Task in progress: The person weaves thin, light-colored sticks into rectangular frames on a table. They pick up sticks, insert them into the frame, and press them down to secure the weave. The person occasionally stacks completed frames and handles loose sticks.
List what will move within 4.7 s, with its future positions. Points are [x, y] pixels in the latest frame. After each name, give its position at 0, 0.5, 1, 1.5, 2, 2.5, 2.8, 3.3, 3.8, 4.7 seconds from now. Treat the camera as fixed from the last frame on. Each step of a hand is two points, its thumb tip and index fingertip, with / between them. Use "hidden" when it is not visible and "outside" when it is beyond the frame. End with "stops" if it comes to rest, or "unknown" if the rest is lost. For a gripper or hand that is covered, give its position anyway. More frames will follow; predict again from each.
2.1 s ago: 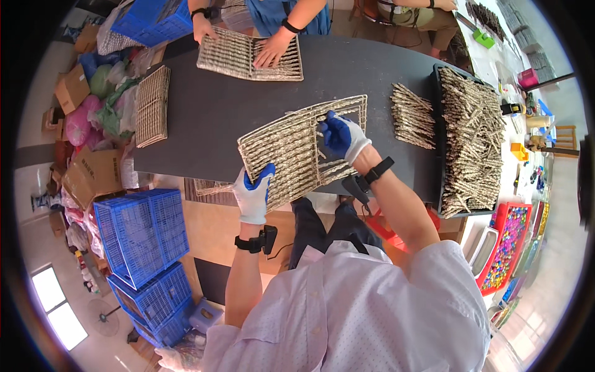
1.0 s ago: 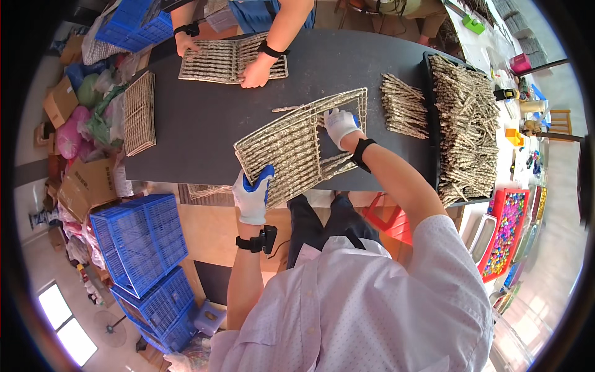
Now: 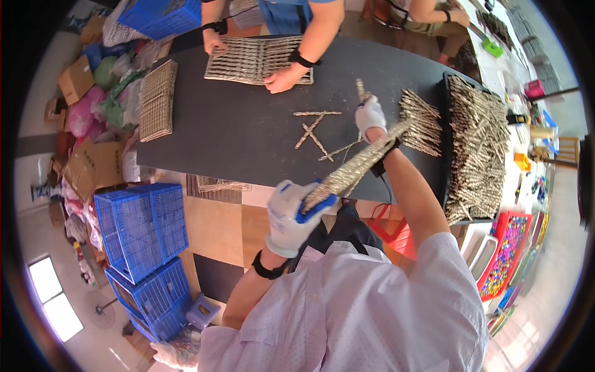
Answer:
rectangular wire frame with woven sticks: [355, 167] [340, 141] [308, 128] [297, 123] [304, 133] [309, 129] [305, 130] [302, 126] [295, 111] [295, 111]
light twisted stick: [363, 97] [332, 105] [338, 115] [399, 92] [421, 106] hidden hidden hidden hidden hidden
small bunch of twisted sticks: [352, 165] [351, 161] [350, 156] [360, 158] [355, 167] [347, 162] [340, 155] [342, 151] [352, 132] [357, 135]
left hand: [330, 201]/[315, 188] [307, 178]/[292, 166] [247, 140]/[239, 125] [230, 138]/[229, 126] [235, 154]/[229, 136] [242, 148]/[236, 130] [247, 146]/[242, 130] [239, 145]/[234, 130] [222, 136]/[216, 125] [221, 139]/[218, 127]
right hand: [361, 105]/[370, 102] [336, 115]/[334, 103] [342, 121]/[339, 106] [389, 100]/[390, 81] [420, 117]/[423, 106] [351, 178]/[346, 153] [334, 170]/[329, 149] [343, 162]/[337, 152] [351, 149]/[347, 136] [356, 149]/[349, 136]

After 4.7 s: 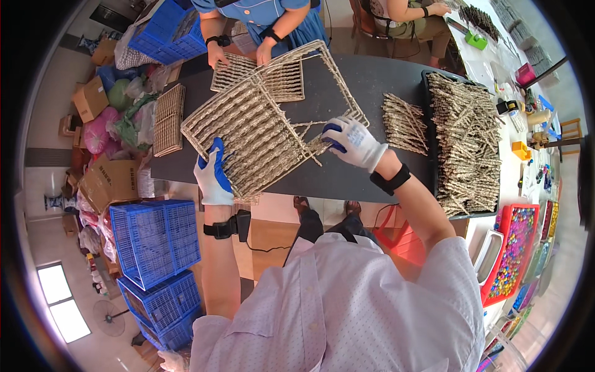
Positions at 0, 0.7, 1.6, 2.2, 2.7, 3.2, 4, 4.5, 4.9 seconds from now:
rectangular wire frame with woven sticks: [277, 121] [278, 126] [287, 138] [273, 140] [274, 139] [272, 139] [280, 132] [274, 147] [289, 143]
small bunch of twisted sticks: [333, 137] [337, 140] [355, 137] [333, 115] [324, 153] [330, 148] [342, 142] [406, 114] hidden
left hand: [216, 146]/[215, 137] [214, 150]/[213, 141] [231, 168]/[223, 152] [220, 162]/[216, 151] [225, 160]/[219, 149] [217, 161]/[216, 152] [216, 157]/[217, 151] [219, 175]/[217, 166] [238, 173]/[231, 161]
right hand: [333, 150]/[326, 139] [338, 150]/[329, 140] [347, 140]/[344, 129] [328, 114]/[323, 110] [319, 167]/[309, 153] [324, 161]/[314, 149] [337, 147]/[335, 133] [408, 122]/[413, 108] [330, 117]/[320, 109]

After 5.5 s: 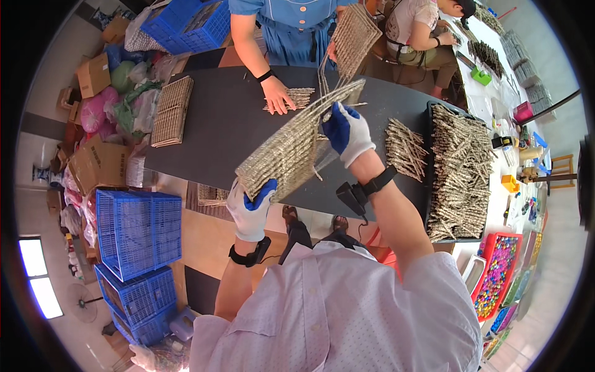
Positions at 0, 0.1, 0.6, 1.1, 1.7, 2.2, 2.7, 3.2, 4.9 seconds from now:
rectangular wire frame with woven sticks: [299, 141] [298, 142] [302, 146] [291, 142] [233, 177] [222, 219] [231, 225] [245, 206] [314, 179]
light twisted stick: [337, 102] [333, 106] [337, 103] [330, 126] [404, 186] hidden hidden hidden hidden
thin twisted stick: [314, 169] [314, 169] [314, 169] [314, 169] [314, 169] [314, 169] [306, 158] [306, 147] hidden
left hand: [265, 185]/[255, 176] [266, 182]/[254, 174] [261, 186]/[251, 174] [249, 192]/[236, 184] [185, 207]/[175, 195] [203, 229]/[199, 210] [236, 235]/[235, 230] [285, 215]/[288, 213] [319, 175]/[301, 162]
right hand: [338, 104]/[331, 105] [336, 106]/[331, 107] [344, 100]/[328, 91] [333, 115]/[327, 122] [390, 183]/[386, 185] [368, 183]/[370, 184] [298, 168]/[300, 164] [306, 222]/[295, 212] [356, 169]/[360, 167]

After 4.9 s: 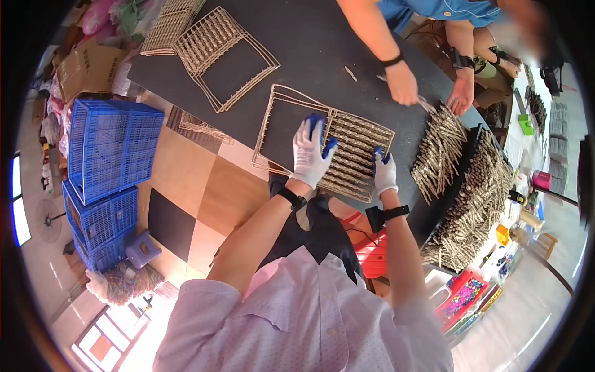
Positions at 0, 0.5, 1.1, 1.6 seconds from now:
left hand: [334, 144]/[319, 121] [347, 154]/[330, 130] [337, 148]/[325, 127] [336, 146]/[325, 126]
right hand: [376, 152]/[379, 150] [380, 111]/[386, 115] [369, 105]/[376, 109] [379, 130]/[399, 118]

